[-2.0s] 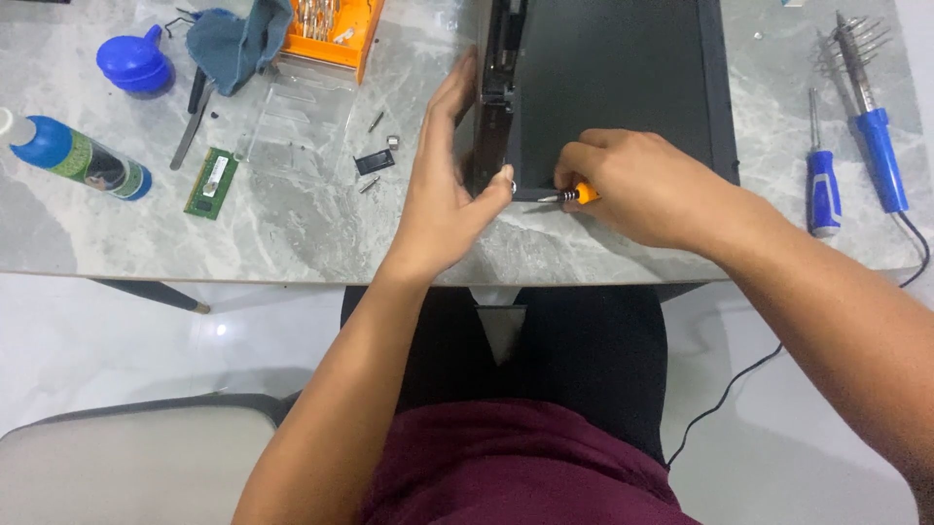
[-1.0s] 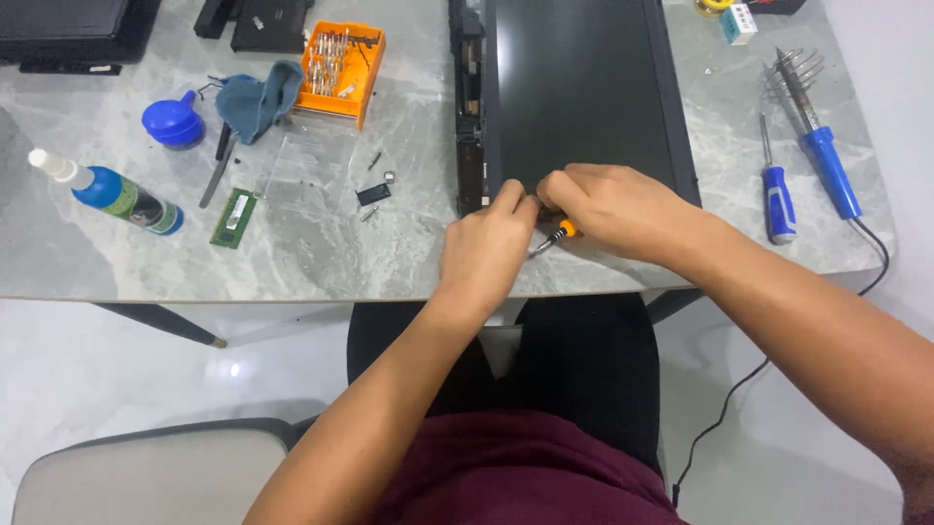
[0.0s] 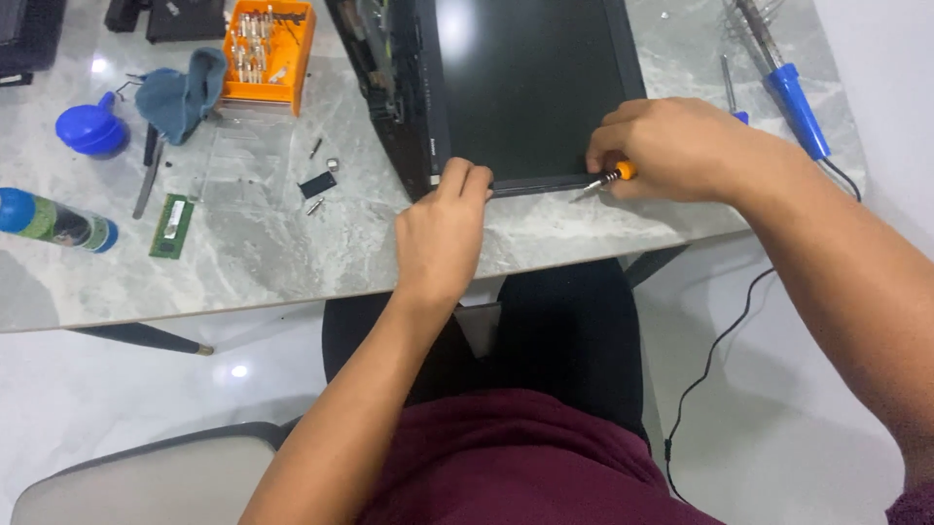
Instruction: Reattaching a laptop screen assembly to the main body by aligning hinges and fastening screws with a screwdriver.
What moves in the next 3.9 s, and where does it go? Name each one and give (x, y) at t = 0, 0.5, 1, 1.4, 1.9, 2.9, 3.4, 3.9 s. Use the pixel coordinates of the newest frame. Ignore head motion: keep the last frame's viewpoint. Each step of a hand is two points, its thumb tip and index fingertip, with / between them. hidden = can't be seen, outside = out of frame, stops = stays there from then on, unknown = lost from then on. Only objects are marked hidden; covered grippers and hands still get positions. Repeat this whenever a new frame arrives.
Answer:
orange-handled precision screwdriver: (620, 172) (612, 173) (608, 187) (611, 197) (608, 188) (476, 174) (472, 170) (464, 178)
left hand: (483, 191)/(481, 188) (461, 198)/(479, 187) (474, 197)/(485, 188) (473, 201)/(485, 187) (427, 169)/(349, 77) (425, 170)/(374, 89) (422, 170)/(376, 92) (416, 165)/(369, 88)
right hand: (611, 190)/(604, 170) (622, 193)/(607, 173) (633, 175)/(615, 162) (643, 174)/(619, 159) (635, 173)/(629, 170) (465, 200)/(486, 183) (447, 201)/(485, 184) (439, 201)/(454, 173)

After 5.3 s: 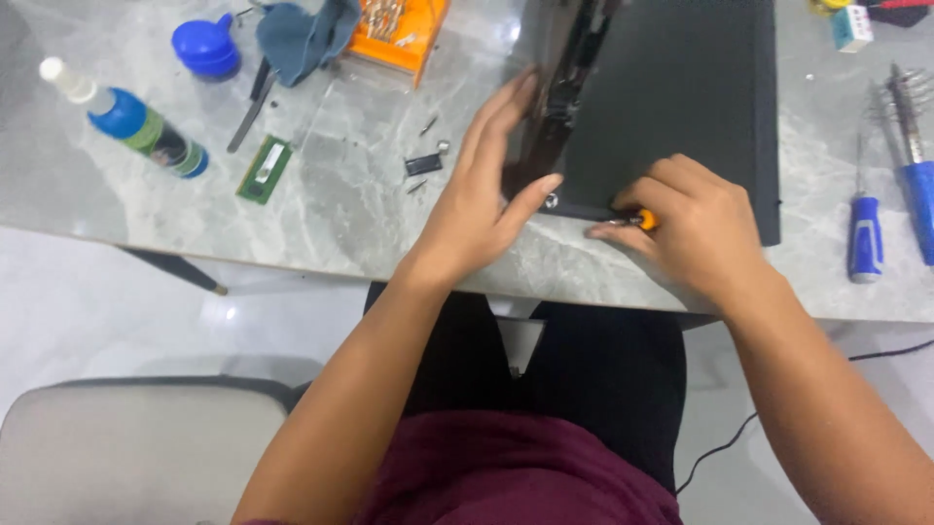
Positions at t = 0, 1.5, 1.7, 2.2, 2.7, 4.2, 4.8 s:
black laptop: (635, 95) (593, 72) (588, 70) (590, 64) (605, 58) (631, 59) (650, 42)
orange-handled precision screwdriver: (641, 220) (705, 239) (703, 234) (706, 236) (723, 226) (755, 306) (800, 283)
left hand: (558, 174)/(531, 82) (660, 262)/(672, 220) (655, 257)/(653, 225) (656, 244)/(657, 231) (668, 241)/(665, 232) (730, 246)/(743, 236) (782, 233)/(813, 217)
right hand: (591, 230)/(629, 209) (736, 244)/(725, 232) (735, 242)/(729, 232) (734, 242)/(725, 233) (751, 256)/(731, 224) (746, 307)/(755, 290) (797, 283)/(806, 268)

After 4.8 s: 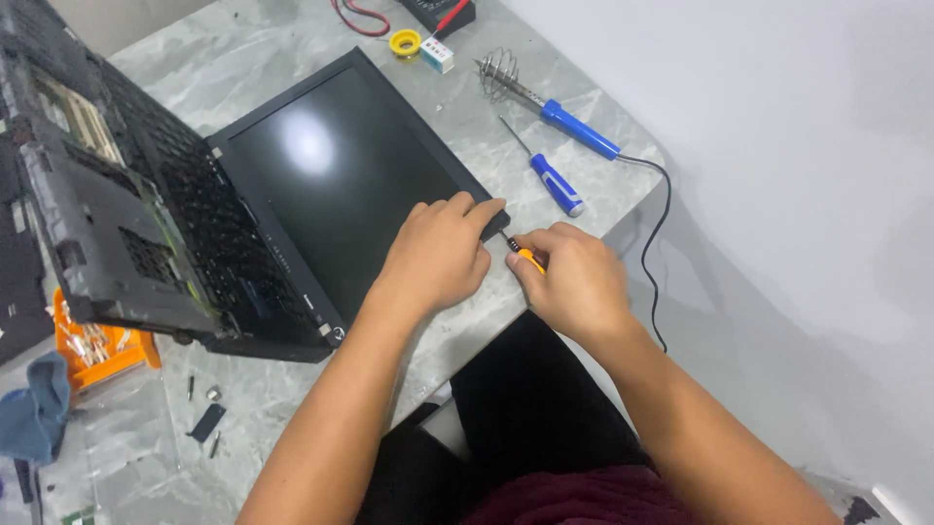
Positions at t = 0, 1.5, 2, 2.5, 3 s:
orange-handled precision screwdriver: (525, 255) (473, 229) (452, 249) (461, 255) (464, 251)
left hand: (477, 240)/(492, 207) (420, 289)/(430, 283) (399, 304)/(403, 302) (388, 321)/(394, 301) (379, 312)/(392, 295)
right hand: (521, 259)/(522, 240) (457, 253)/(462, 236) (441, 274)/(446, 258) (449, 276)/(445, 260) (451, 271)/(444, 258)

